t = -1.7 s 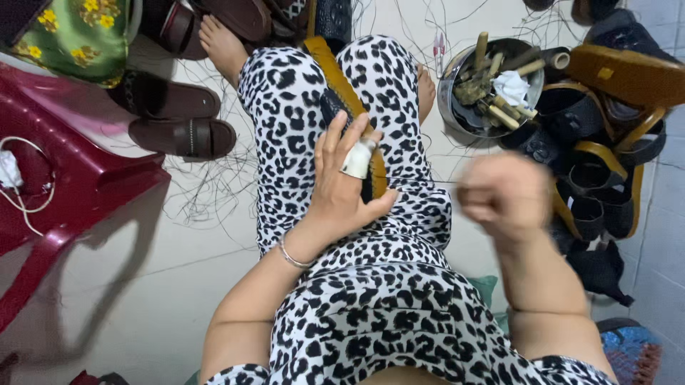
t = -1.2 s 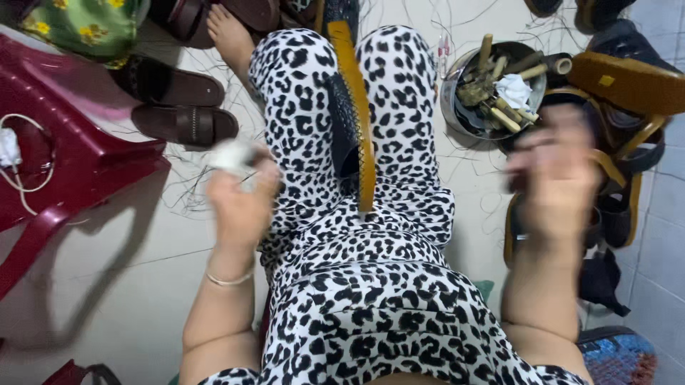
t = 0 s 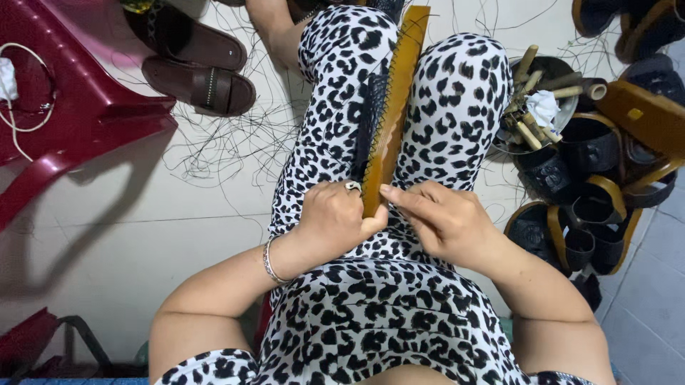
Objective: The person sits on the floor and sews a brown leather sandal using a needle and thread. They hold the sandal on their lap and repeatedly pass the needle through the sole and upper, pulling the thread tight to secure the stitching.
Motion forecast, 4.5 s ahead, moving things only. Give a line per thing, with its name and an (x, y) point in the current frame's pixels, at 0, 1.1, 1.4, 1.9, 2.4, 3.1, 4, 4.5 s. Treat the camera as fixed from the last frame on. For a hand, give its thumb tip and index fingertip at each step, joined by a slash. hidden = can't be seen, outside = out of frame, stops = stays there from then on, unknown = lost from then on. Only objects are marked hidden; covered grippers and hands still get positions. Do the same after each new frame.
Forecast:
wooden-handled stitching awl: (393, 203) (405, 194) (400, 197) (401, 196) (398, 195) (403, 195) hidden hidden
left hand: (388, 208)/(355, 216) (306, 165)/(283, 196) (383, 208)/(371, 188) (324, 192)/(329, 195) (359, 193)/(356, 175) (359, 189)/(365, 184) (400, 207)/(377, 139) (406, 201)/(380, 127)
right hand: (408, 205)/(385, 193) (401, 203)/(401, 180) (396, 204)/(393, 187) (398, 201)/(392, 181) (399, 199)/(392, 177) (401, 198)/(394, 174) (435, 214)/(410, 183) (464, 175)/(440, 173)

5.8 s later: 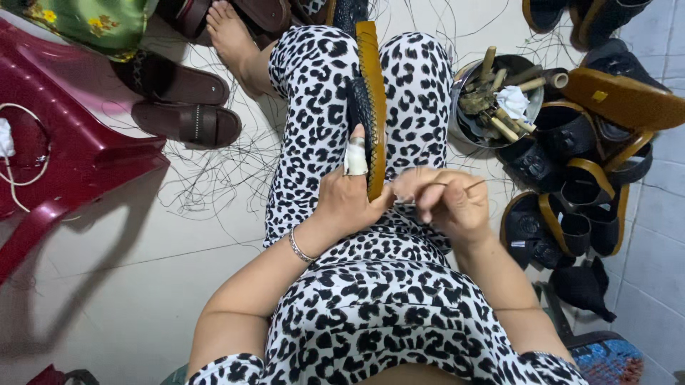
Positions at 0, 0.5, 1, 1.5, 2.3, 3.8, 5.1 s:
black slide sandal with tan sole: (369, 110) (368, 117) (401, 121) (399, 106) (387, 124) (380, 127) (382, 121)
wooden-handled stitching awl: (462, 190) hidden hidden hidden (424, 137) (431, 133) hidden
left hand: (391, 190)/(360, 129) (374, 186)/(375, 161) (405, 224)/(411, 221) (424, 174)/(400, 139) (391, 168)/(373, 158) (369, 121)/(357, 142) (360, 134)/(366, 141)
right hand: (454, 178)/(420, 209) (511, 203)/(494, 178) (461, 99)/(488, 53) (436, 83)/(446, 108) (407, 130)/(411, 138) (412, 130)/(407, 124) (371, 177)/(372, 188)

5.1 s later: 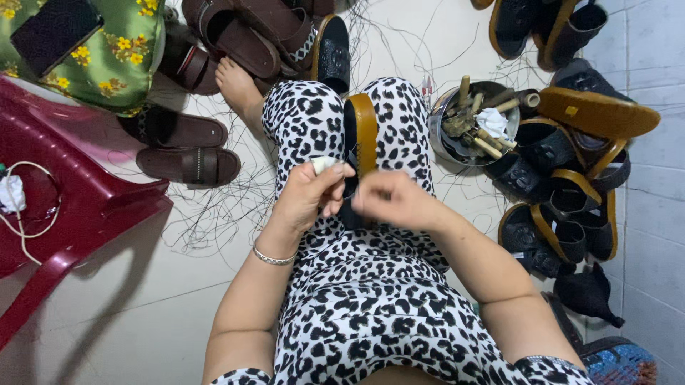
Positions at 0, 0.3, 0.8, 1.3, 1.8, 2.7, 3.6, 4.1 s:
black slide sandal with tan sole: (361, 155) (361, 155) (364, 164) (366, 171) (366, 160) (365, 162) (370, 157) (371, 158)
wooden-handled stitching awl: hidden hidden hidden hidden hidden (407, 160) (388, 147) (387, 151)
left hand: (342, 167)/(348, 173) (340, 167)/(348, 167) (183, 185)/(186, 187) (64, 161)/(37, 141) (380, 179)/(354, 124) (353, 164)/(323, 104) (359, 165)/(357, 169) (343, 164)/(346, 156)
right hand: (356, 205)/(357, 215) (353, 237)/(343, 235) (360, 156)/(364, 97) (365, 183)/(367, 131) (428, 172)/(422, 136) (407, 175)/(386, 151) (397, 155)/(382, 125) (394, 159)/(385, 133)

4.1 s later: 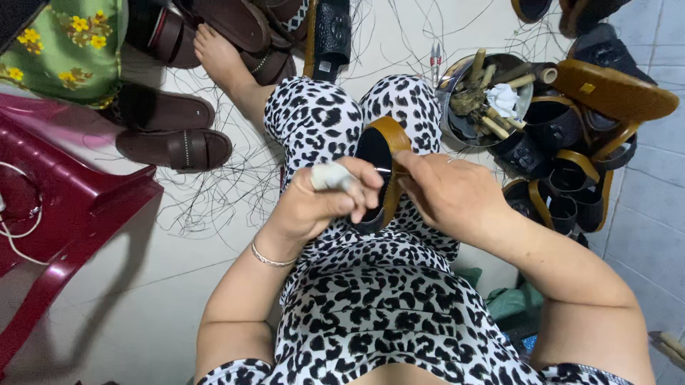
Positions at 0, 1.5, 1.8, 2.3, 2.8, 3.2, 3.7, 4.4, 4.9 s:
wooden-handled stitching awl: (400, 173) (395, 198) (595, 112) (411, 182) (454, 162) (473, 168) (437, 167) (405, 161) (440, 169)
left hand: (358, 206)/(361, 199) (356, 185)/(372, 159) (339, 184)/(350, 180) (261, 104)/(299, 68) (275, 94)/(319, 77) (183, 113)/(184, 126) (392, 191)/(375, 117) (383, 198)/(387, 176) (383, 174)/(385, 161)
right hand: (408, 180)/(399, 154) (405, 197)/(382, 187) (601, 86)/(578, 96) (406, 188)/(401, 180) (453, 131)/(433, 152) (462, 163)/(448, 122) (435, 174)/(411, 160) (410, 167)/(401, 143) (437, 185)/(406, 152)

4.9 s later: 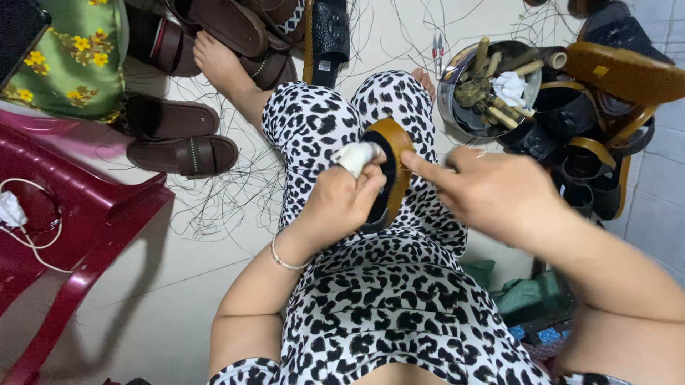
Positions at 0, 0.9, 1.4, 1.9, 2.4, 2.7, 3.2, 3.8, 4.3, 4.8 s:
wooden-handled stitching awl: (441, 171) (439, 169) (437, 167) (445, 167) (459, 166) (440, 167) (446, 161) (427, 159) (438, 170) (517, 175)
left hand: (382, 179)/(384, 165) (352, 182)/(366, 149) (309, 153)/(339, 118) (238, 69)/(279, 70) (135, 129)/(155, 141) (251, 120)/(240, 105) (403, 185)/(374, 143) (383, 183)/(372, 179) (388, 173)/(390, 150) (363, 154)/(372, 146)
right hand: (438, 187)/(406, 155) (428, 149)/(422, 144) (410, 176)/(409, 128) (451, 114)/(444, 151) (446, 171)/(429, 131) (437, 187)/(407, 159) (453, 182)/(415, 151) (414, 165)/(416, 153) (439, 182)/(412, 160) (494, 189)/(473, 137)

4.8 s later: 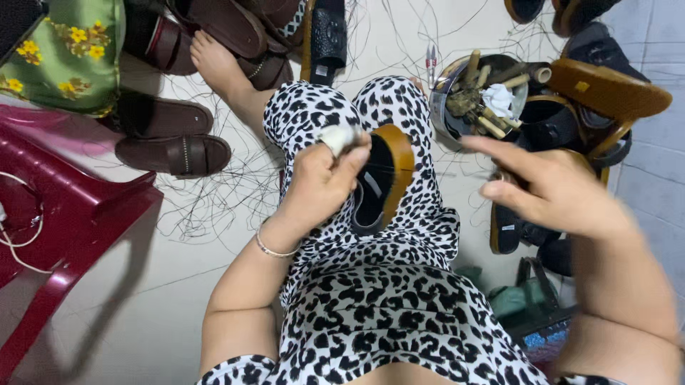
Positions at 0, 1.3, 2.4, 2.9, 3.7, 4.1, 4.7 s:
black slide sandal with tan sole: (382, 179) (382, 179) (382, 179) (381, 185) (390, 198) (383, 191) (385, 177)
wooden-handled stitching awl: (508, 178) (575, 105) (445, 154) hidden hidden (466, 200) (443, 192)
left hand: (362, 154)/(371, 147) (332, 179)/(348, 159) (294, 112)/(311, 101) (178, 140)/(172, 146) (269, 215)/(266, 215) (370, 218)/(336, 158) (401, 204)/(384, 144)
right hand: (486, 190)/(467, 141) (570, 73)/(555, 85) (448, 104)/(435, 144) (369, 195)/(378, 119) (394, 198)/(408, 169) (452, 201)/(445, 158) (441, 199)/(417, 182)

